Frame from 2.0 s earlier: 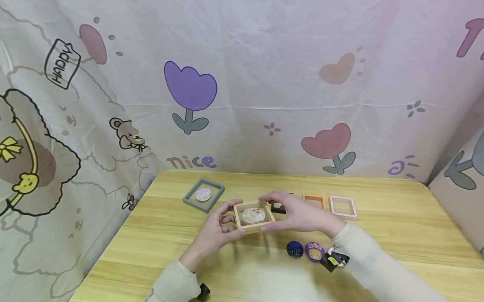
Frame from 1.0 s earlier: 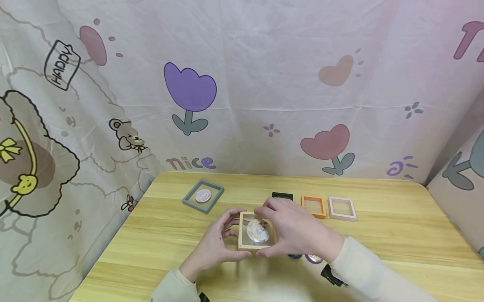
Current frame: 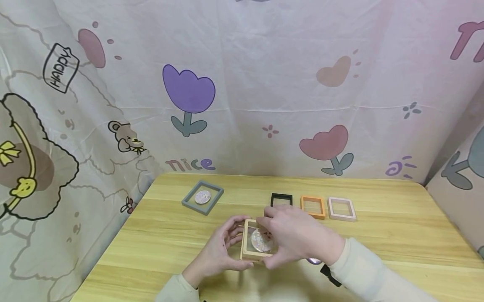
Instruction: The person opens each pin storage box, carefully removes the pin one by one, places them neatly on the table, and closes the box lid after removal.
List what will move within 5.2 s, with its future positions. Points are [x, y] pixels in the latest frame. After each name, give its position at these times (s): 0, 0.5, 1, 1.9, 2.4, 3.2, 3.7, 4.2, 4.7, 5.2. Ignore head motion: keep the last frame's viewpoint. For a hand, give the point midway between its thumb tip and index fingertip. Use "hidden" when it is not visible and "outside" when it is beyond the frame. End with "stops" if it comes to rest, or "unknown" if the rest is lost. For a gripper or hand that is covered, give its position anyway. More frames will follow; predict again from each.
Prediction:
beige pin storage box: [260, 241] [260, 237] [260, 238] [262, 235] [262, 234] [255, 226] stops
cream pin with red marks: [262, 240] [261, 234] [263, 235] [263, 236] [263, 236] [256, 227] stops
left hand: [246, 242] [243, 237] [245, 237] [245, 237] [244, 237] [238, 230] stops
right hand: [260, 249] [252, 230] [254, 223] [261, 217] [259, 207] [265, 205] [252, 225] [246, 229] stops

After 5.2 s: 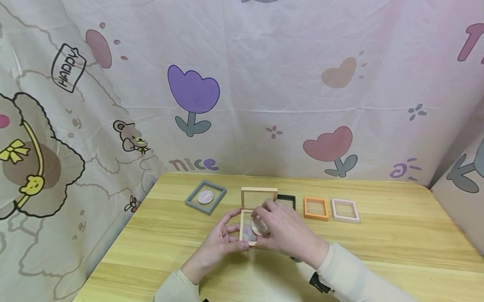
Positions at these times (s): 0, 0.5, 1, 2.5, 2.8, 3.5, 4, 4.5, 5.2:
beige pin storage box: [259, 224] [259, 224] [259, 224] [244, 217] [245, 218] [246, 218] [249, 220] [256, 226] [258, 226]
cream pin with red marks: [261, 225] [262, 224] [262, 223] [276, 241] [274, 247] stops
left hand: [241, 228] [243, 227] [243, 228] [226, 222] [227, 223] [228, 224] [230, 226] [237, 229] [239, 226]
right hand: [250, 231] [253, 226] [252, 225] [272, 245] [272, 253] [272, 256] [269, 250] [259, 231] [259, 228]

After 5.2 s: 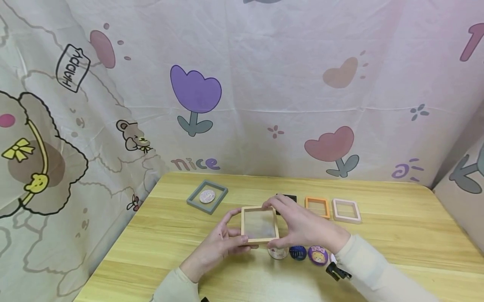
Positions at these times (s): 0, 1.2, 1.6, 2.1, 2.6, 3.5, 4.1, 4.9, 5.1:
beige pin storage box: [259, 225] [254, 222] [255, 221] [250, 209] [251, 206] [253, 205] [253, 206] [256, 204] [256, 204]
left hand: [240, 225] [236, 222] [235, 221] [228, 218] [213, 213] [196, 204] [192, 203] [197, 210] [197, 212]
right hand: [260, 227] [265, 221] [255, 223] [249, 212] [249, 208] [251, 209] [237, 204] [220, 207] [219, 208]

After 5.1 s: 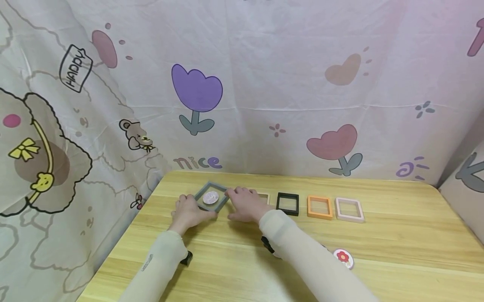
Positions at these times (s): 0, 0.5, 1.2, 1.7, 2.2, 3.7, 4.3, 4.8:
gray pin storage box: [211, 198] [221, 208] [260, 234] [283, 237] [285, 236] [281, 237] [282, 239] [281, 234]
pale pink pin: [211, 197] [221, 206] [260, 232] [282, 235] [284, 235] [280, 234] [281, 237] [280, 231]
left hand: [199, 210] [206, 216] [241, 238] [260, 238] [261, 238] [263, 235] [264, 235] [263, 229]
right hand: [221, 207] [227, 206] [257, 232] [279, 237] [281, 239] [274, 242] [279, 249] [273, 235]

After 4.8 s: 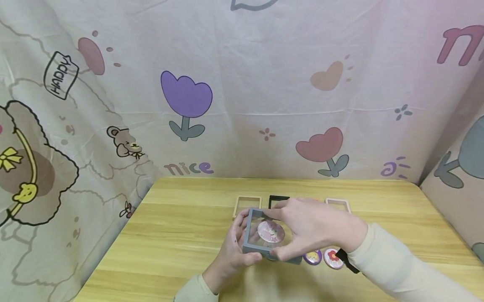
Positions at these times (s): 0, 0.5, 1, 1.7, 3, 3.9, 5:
gray pin storage box: [272, 235] [273, 236] [271, 241] [269, 242] [268, 239] [262, 225] [265, 227]
pale pink pin: [271, 232] [272, 233] [271, 238] [269, 239] [267, 236] [262, 223] [264, 224]
left hand: [255, 232] [257, 231] [257, 236] [257, 236] [254, 234] [245, 223] [247, 226]
right hand: [265, 236] [264, 237] [265, 246] [266, 251] [260, 246] [256, 229] [262, 220]

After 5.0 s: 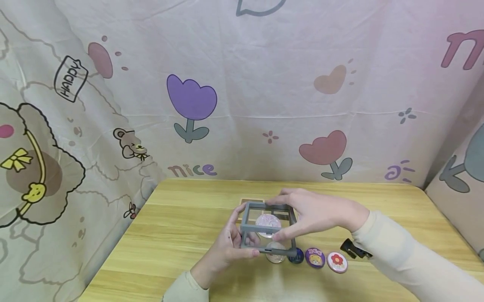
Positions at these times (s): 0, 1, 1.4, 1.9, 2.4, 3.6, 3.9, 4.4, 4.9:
gray pin storage box: [268, 229] [270, 228] [270, 227] [267, 227] [262, 225] [258, 221] stops
pale pink pin: [268, 226] [269, 230] [270, 231] [266, 231] [261, 228] [257, 224] [257, 224] [262, 223] [261, 222]
left hand: [250, 228] [250, 229] [249, 230] [247, 231] [244, 231] [239, 227] stops
right hand: [265, 222] [272, 196] [270, 185] [270, 185] [274, 184] [249, 227] [248, 228] [254, 229] [252, 226]

